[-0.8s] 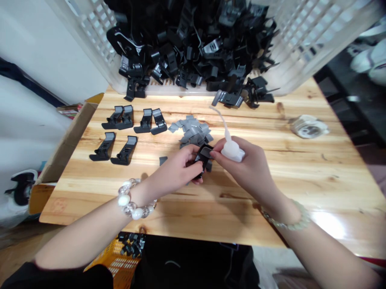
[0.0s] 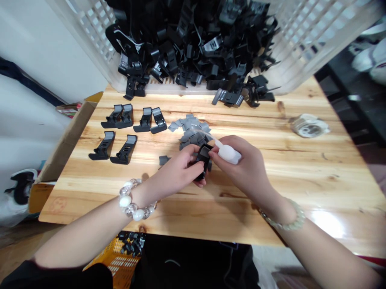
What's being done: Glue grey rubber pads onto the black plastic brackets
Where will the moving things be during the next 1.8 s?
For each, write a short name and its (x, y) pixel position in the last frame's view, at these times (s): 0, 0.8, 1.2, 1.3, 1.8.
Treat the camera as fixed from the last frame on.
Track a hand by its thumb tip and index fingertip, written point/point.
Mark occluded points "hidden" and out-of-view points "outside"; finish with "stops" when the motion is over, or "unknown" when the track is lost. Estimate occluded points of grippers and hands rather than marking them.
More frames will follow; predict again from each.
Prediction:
black plastic bracket: (203, 161) (202, 165) (201, 166) (200, 167) (196, 176)
right hand: (214, 154)/(214, 154) (210, 155)/(215, 153) (208, 158)/(214, 154) (207, 159)/(214, 154) (205, 162)/(212, 156)

